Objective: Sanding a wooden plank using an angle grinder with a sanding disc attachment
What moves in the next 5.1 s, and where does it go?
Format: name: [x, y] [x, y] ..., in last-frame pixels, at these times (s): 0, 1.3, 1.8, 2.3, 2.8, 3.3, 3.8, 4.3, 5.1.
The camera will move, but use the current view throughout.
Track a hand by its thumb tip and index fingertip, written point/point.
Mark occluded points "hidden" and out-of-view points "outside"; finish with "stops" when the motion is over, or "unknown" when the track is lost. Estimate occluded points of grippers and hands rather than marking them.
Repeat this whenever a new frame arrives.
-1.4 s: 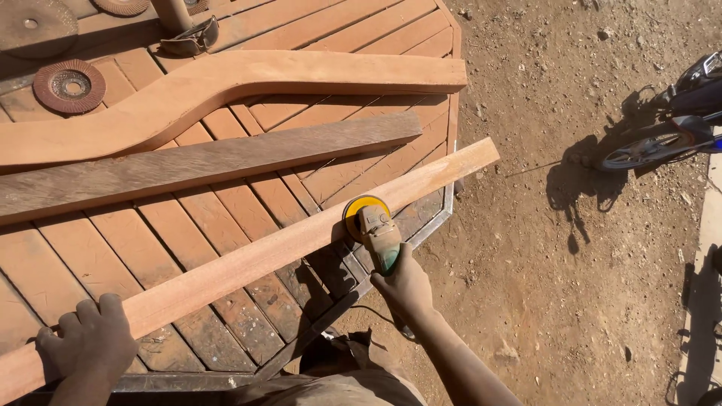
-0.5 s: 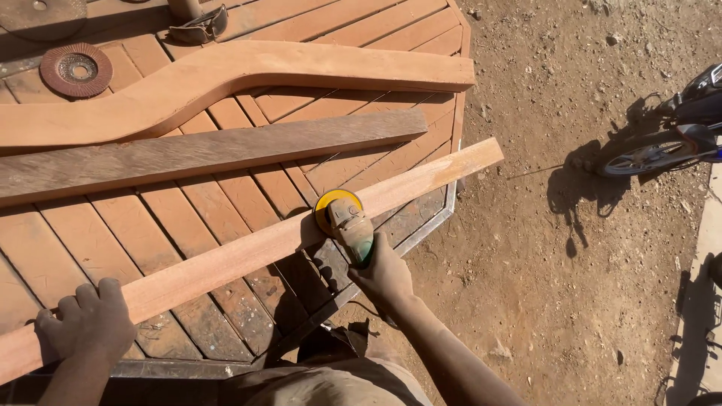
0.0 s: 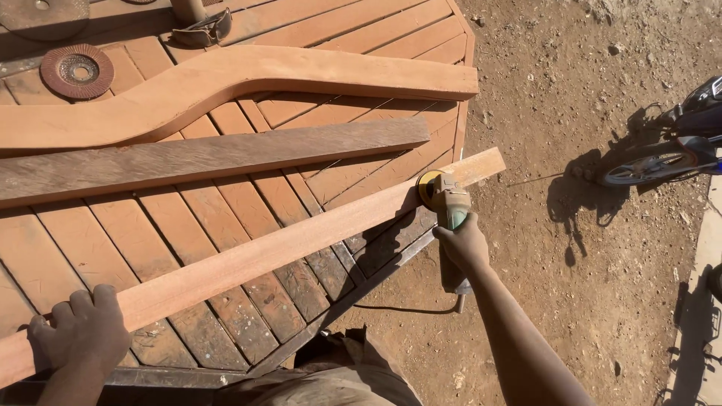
angle grinder with yellow sanding disc: [453, 210] [376, 236] [469, 228] [388, 239] [493, 217] [478, 223] [447, 248] [485, 238] [491, 228]
long straight pale wooden plank: [246, 263] [277, 261] [253, 284] [314, 254] [329, 255] [322, 256] [326, 252] [321, 252] [320, 253]
left hand: [118, 327]/[104, 301] [249, 291]/[243, 247] [172, 340]/[163, 296] [297, 239]/[283, 242] stops
right hand: [435, 232]/[460, 227] [375, 266]/[394, 247] [452, 250]/[474, 243] [399, 271]/[412, 244] [473, 236]/[495, 235] [460, 247]/[482, 243] [444, 278]/[462, 262] [466, 262]/[488, 260] [472, 250]/[494, 249]

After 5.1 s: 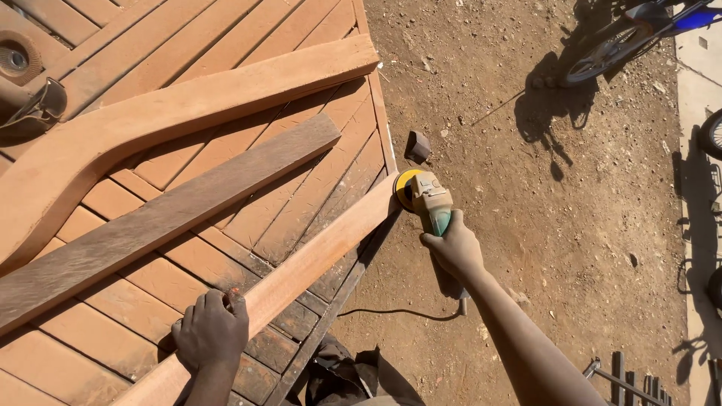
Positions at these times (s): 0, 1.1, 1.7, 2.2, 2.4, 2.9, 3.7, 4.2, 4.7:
angle grinder with yellow sanding disc: [435, 206] [309, 324] [408, 229] [242, 363] [338, 269] [274, 320] [334, 295] [223, 394] [429, 221]
long straight pale wooden plank: [267, 299] [201, 352] [166, 381] [144, 399] [154, 390] outside outside outside [158, 387]
left hand: [234, 295]/[223, 304] outside/[120, 381] outside outside outside outside outside outside outside
right hand: [422, 238]/[446, 227] [326, 363]/[339, 325] [392, 259]/[416, 242] [274, 392]/[277, 352] [340, 308]/[361, 283] [279, 373]/[300, 329] [313, 334]/[350, 310] outside/[261, 391] [411, 246]/[441, 235]

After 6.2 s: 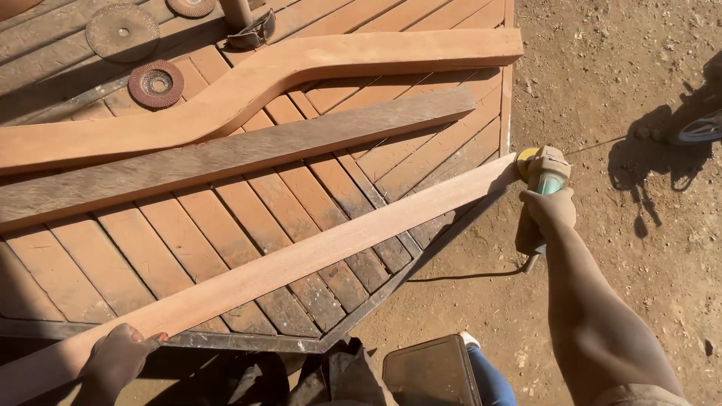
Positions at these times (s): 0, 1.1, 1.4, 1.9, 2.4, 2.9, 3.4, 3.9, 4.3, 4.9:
angle grinder with yellow sanding disc: [546, 183] [445, 234] [344, 286] [284, 316] [223, 315] [350, 260] [177, 356] [334, 275] [117, 403] [242, 362]
long straight pale wooden plank: [257, 277] [245, 278] [226, 282] [147, 322] [158, 333] [187, 322] [221, 302] [196, 318] [159, 334] [161, 338]
left hand: [163, 334]/[138, 349] [160, 334]/[143, 339] [170, 329]/[153, 331] outside [93, 391]/[62, 364] outside outside outside outside outside
right hand: [518, 196]/[550, 197] [423, 266]/[450, 258] [333, 331]/[359, 303] [272, 364]/[305, 330] [210, 366]/[247, 324] [329, 293]/[361, 280] [210, 392]/[217, 353] [310, 311]/[346, 292] outside outside/[255, 387]

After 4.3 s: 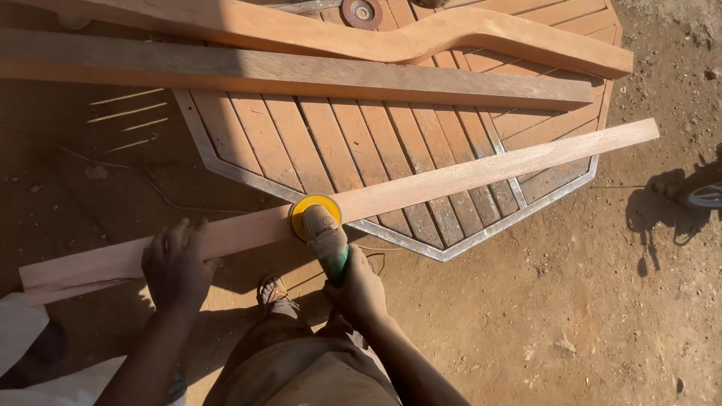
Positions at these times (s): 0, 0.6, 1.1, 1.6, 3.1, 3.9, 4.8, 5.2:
angle grinder with yellow sanding disc: [327, 241] [443, 228] [339, 226] [288, 230] [152, 272] [301, 277] [183, 260] [107, 282]
long straight pale wooden plank: [347, 206] [345, 211] [365, 203] [350, 209] [337, 211] [373, 196] [370, 189] [370, 189]
left hand: [214, 264]/[204, 227] [199, 267]/[180, 226] [134, 277]/[83, 261] [2, 281]/[38, 281] outside/[47, 280] [87, 265]/[101, 292] [176, 297]/[208, 300] [131, 297]/[157, 309]
right hand: [331, 292]/[355, 256] [418, 258]/[443, 252] [342, 268]/[359, 246] [279, 273]/[302, 255] [152, 322]/[185, 275] [266, 303]/[291, 294] [157, 309]/[198, 293] [111, 324]/[130, 305]

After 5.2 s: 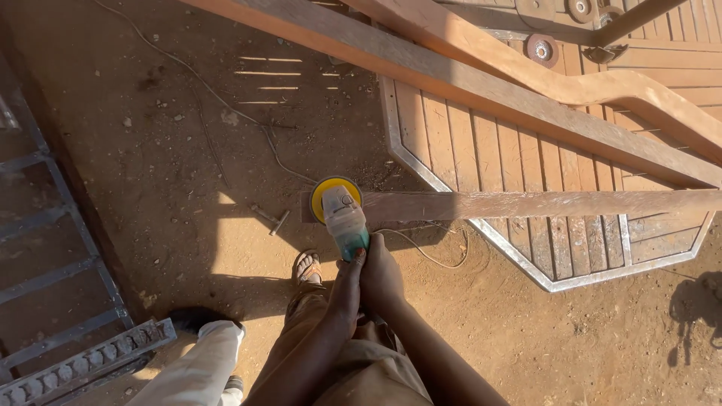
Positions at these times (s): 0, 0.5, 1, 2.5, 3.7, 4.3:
angle grinder with yellow sanding disc: [345, 223] [350, 219] [339, 234] [438, 241] [461, 231] [383, 220]
left hand: [373, 241]/[350, 255] [365, 238]/[346, 251] [351, 251]/[349, 264] [444, 262]/[423, 271] [432, 280]/[426, 272] [403, 283]/[395, 272]
right hand: [358, 258]/[366, 247] [353, 255]/[364, 247] [345, 267]/[357, 258] [427, 269]/[441, 269] [435, 260]/[460, 259] [378, 261]/[401, 242]

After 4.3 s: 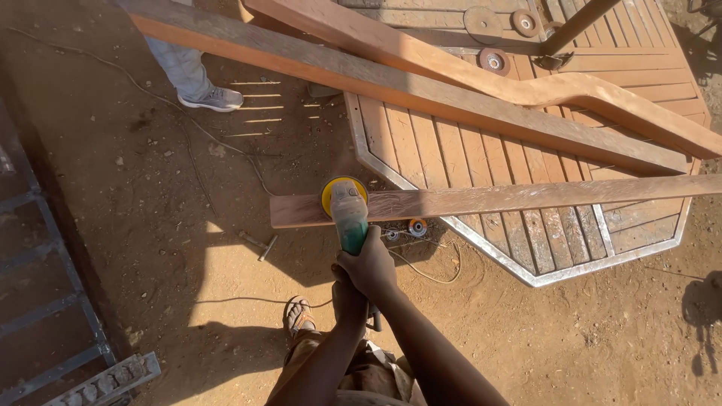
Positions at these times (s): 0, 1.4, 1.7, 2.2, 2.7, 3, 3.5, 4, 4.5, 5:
angle grinder with yellow sanding disc: [350, 218] [418, 224] [502, 224] [379, 247] [485, 224] [358, 233] [492, 217] [357, 212] [385, 216] [587, 220]
long straight pale wooden plank: [508, 196] [508, 196] [508, 196] [508, 196] [508, 196] [508, 196] [508, 196] [508, 196] [508, 196] [492, 196]
left hand: [377, 281]/[370, 273] [433, 282]/[408, 266] [480, 275]/[462, 255] [417, 316]/[407, 300] [469, 277]/[457, 270] [402, 299]/[396, 294] [470, 254]/[462, 260] [371, 275]/[363, 275] [397, 277]/[388, 269] [385, 211]/[375, 207]
right hand: [343, 254]/[366, 236] [419, 257]/[439, 245] [490, 239]/[506, 244] [389, 286]/[406, 259] [463, 248]/[485, 246] [368, 274]/[384, 248] [467, 240]/[489, 237] [355, 251]/[375, 230] [395, 255]/[412, 234] [570, 242]/[589, 237]

